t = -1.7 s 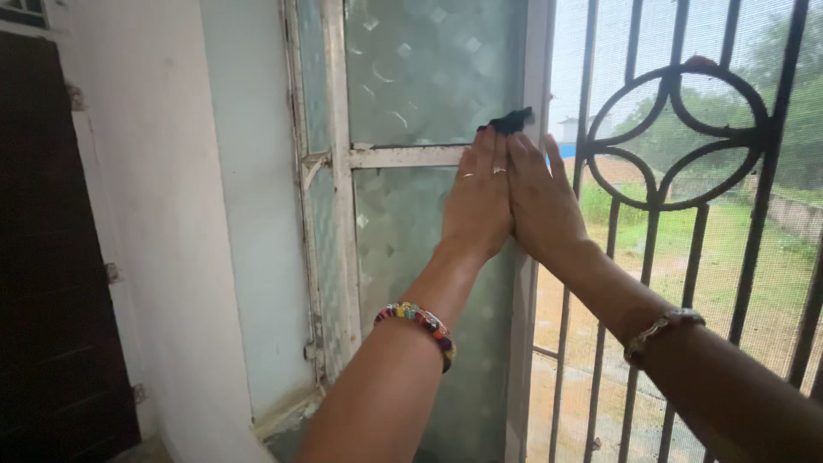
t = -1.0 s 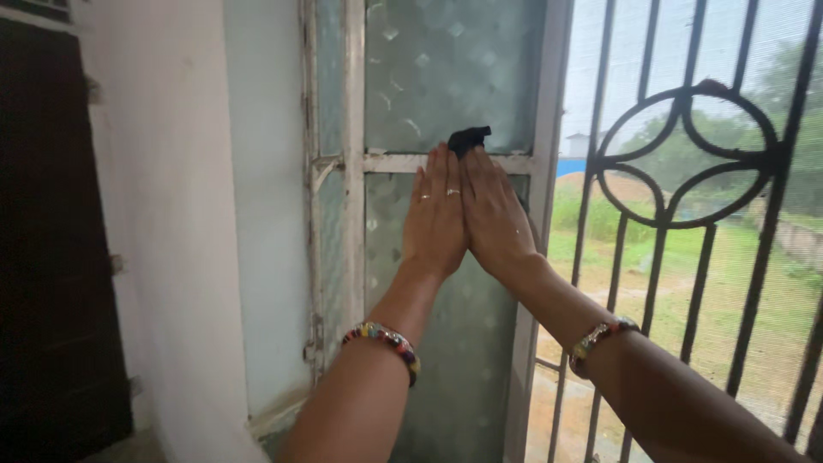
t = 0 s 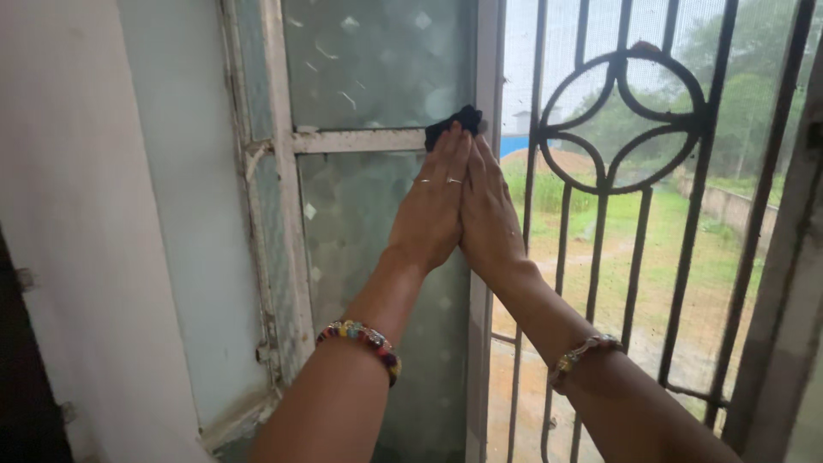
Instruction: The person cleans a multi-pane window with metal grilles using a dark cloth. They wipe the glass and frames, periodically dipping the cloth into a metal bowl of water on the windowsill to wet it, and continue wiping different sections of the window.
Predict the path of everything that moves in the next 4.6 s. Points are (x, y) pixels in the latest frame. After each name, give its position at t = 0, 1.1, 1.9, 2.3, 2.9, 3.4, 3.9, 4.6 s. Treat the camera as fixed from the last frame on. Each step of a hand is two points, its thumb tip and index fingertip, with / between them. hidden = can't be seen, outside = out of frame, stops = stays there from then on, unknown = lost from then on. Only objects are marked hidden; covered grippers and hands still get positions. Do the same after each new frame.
dark cloth: (454, 126) (466, 292) (464, 377) (463, 382) (460, 438) (459, 458) outside outside
left hand: (453, 188)/(465, 133) (472, 347)/(478, 304) (471, 433)/(476, 391) (466, 437)/(474, 396) outside/(476, 451) outside outside outside
right hand: (462, 196)/(470, 139) (472, 350)/(478, 308) (467, 432)/(476, 392) (466, 436)/(476, 398) outside/(472, 449) outside outside outside

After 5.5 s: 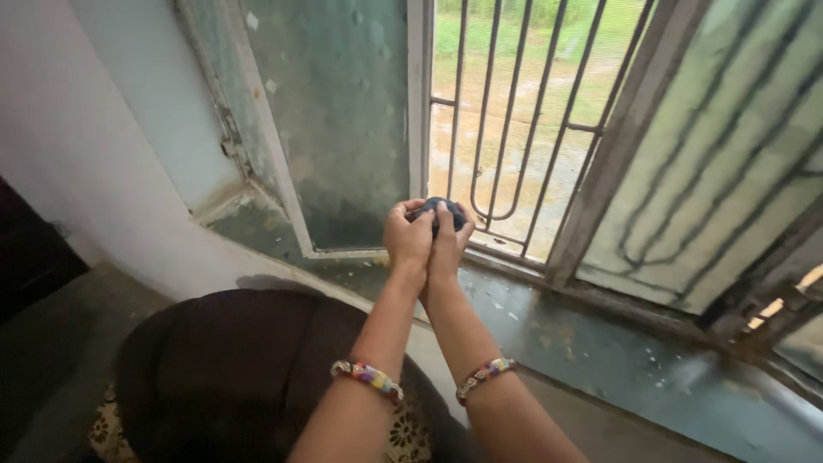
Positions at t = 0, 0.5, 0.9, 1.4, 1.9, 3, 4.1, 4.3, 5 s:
dark cloth: (435, 212) (470, 238) (548, 272) (735, 348) outside outside outside outside outside
left hand: (431, 209)/(422, 202) (452, 217)/(459, 222) (532, 250)/(525, 252) (706, 321)/(691, 326) outside outside outside outside outside
right hand: (446, 204)/(458, 200) (486, 229)/(489, 217) (578, 260)/(565, 248) (789, 342)/(755, 327) outside outside outside outside outside

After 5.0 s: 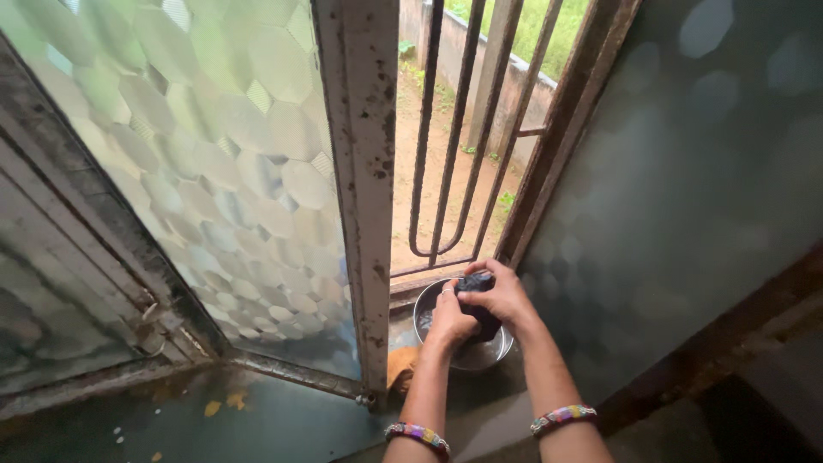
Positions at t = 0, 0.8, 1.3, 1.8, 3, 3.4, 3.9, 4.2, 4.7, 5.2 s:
dark cloth: (476, 293) (447, 317) (457, 310) (477, 281) (481, 289) (475, 295) (474, 299) (469, 301) (468, 303) (473, 292)
left hand: (475, 324)/(453, 282) (466, 357)/(449, 316) (467, 339)/(450, 305) (468, 300)/(457, 272) (473, 269)/(464, 262) (446, 264)/(462, 278) (433, 281)/(455, 296) (436, 295)/(454, 304) (440, 300)/(453, 305) (442, 271)/(456, 274)
right hand: (462, 300)/(468, 276) (452, 327)/(451, 315) (463, 310)/(463, 301) (494, 263)/(496, 250) (496, 267)/(493, 258) (486, 269)/(480, 268) (487, 272)/(475, 276) (482, 267)/(471, 276) (480, 267)/(470, 279) (497, 257)/(484, 262)

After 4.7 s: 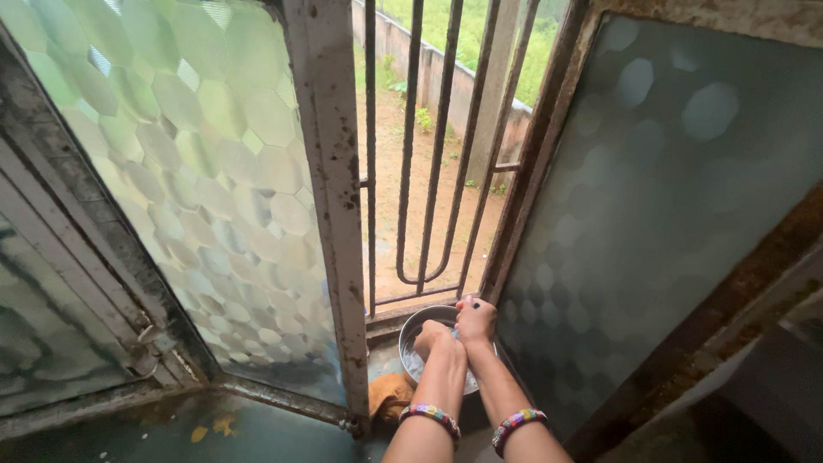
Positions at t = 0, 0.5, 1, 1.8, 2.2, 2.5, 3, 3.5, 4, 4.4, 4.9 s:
dark cloth: (457, 331) (461, 320) (460, 327) (373, 403) outside outside outside hidden hidden hidden hidden
left hand: (429, 328)/(443, 333) (431, 300)/(445, 302) (435, 308)/(453, 306) (335, 372)/(357, 366) outside outside outside unknown
right hand: (468, 295)/(458, 308) (483, 285)/(470, 291) (487, 284)/(468, 285) (412, 360)/(381, 352) outside/(192, 456) outside outside unknown

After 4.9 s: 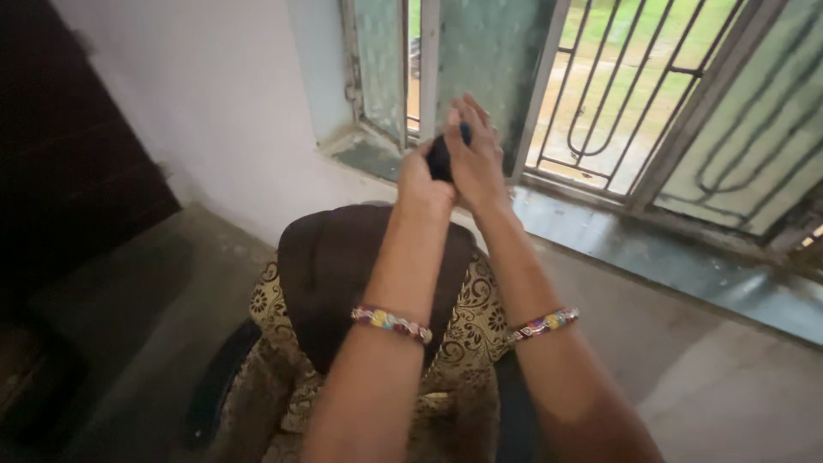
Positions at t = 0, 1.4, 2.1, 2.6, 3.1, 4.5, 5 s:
dark cloth: (444, 154) (415, 2) outside outside outside outside outside
hinged frosted glass window panel: (489, 64) (489, 64) outside outside outside outside outside
left hand: (434, 140)/(449, 131) outside outside outside outside outside outside
right hand: (453, 117)/(456, 102) outside outside outside outside outside outside

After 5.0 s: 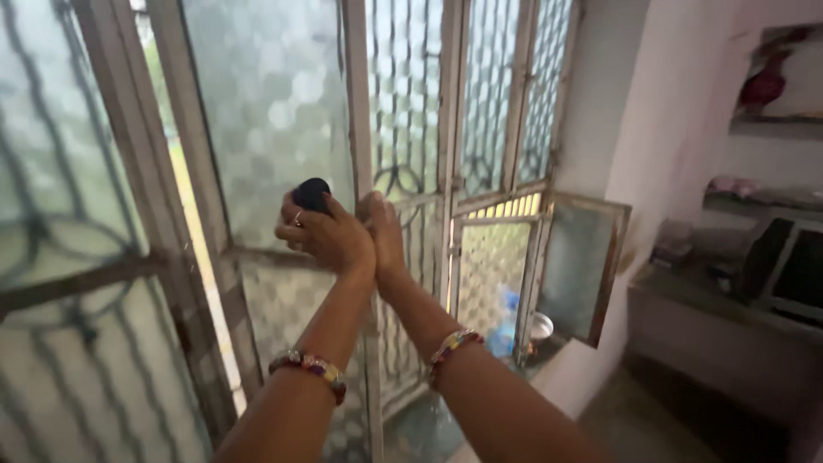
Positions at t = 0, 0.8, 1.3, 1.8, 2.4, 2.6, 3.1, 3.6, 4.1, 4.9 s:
dark cloth: (312, 197) (334, 158) (321, 118) (325, 128) (328, 78) (318, 29) (298, 27) (290, 30) outside outside
hinged frosted glass window panel: (285, 251) (285, 123) (278, 93) (271, 57) (265, 11) (260, 6) outside outside outside outside
left hand: (332, 200)/(291, 198) (358, 182)/(360, 147) (346, 137)/(347, 108) (349, 153)/(350, 121) (353, 106)/(358, 70) (343, 62)/(347, 39) (325, 66)/(327, 18) (317, 61)/(316, 17) outside outside
right hand: (378, 197)/(361, 211) (388, 166)/(358, 197) (381, 165)/(357, 194) (371, 136)/(362, 149) (373, 98)/(356, 119) (371, 102)/(357, 129) (334, 21)/outside (323, 15)/outside (304, 35)/(322, 1) outside

